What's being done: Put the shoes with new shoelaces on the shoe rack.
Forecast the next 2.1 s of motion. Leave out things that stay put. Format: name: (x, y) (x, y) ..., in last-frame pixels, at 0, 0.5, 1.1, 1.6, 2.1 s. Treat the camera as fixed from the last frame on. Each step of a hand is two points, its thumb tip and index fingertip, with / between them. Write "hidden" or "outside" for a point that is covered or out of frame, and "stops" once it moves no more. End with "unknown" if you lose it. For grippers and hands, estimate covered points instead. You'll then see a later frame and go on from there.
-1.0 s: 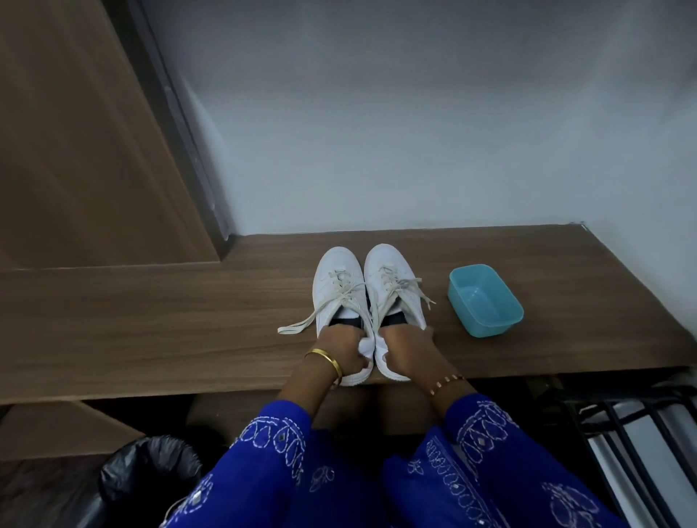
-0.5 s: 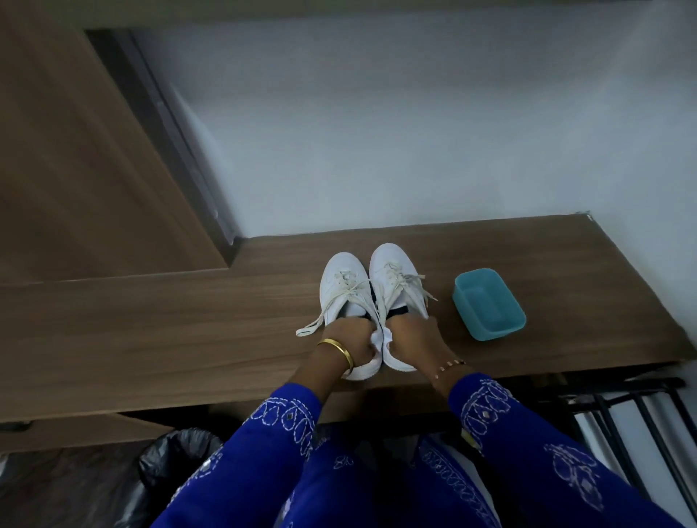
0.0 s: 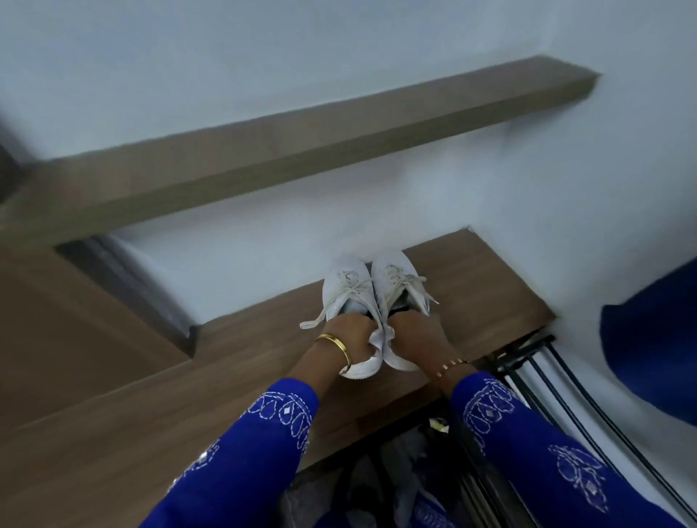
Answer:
white lace-up sneaker: (351, 307) (515, 338) (598, 420) (605, 453) (603, 457)
white lace-up sneaker: (401, 300) (582, 368) (661, 478) (655, 509) (649, 511)
left hand: (378, 344)/(370, 332) (526, 392)/(524, 371) (594, 470)/(594, 453) (592, 493)/(585, 481) (581, 500)/(576, 489)
right hand: (387, 328)/(390, 325) (549, 384)/(548, 380) (620, 478)/(621, 475) (609, 510)/(607, 506) (596, 517)/(593, 515)

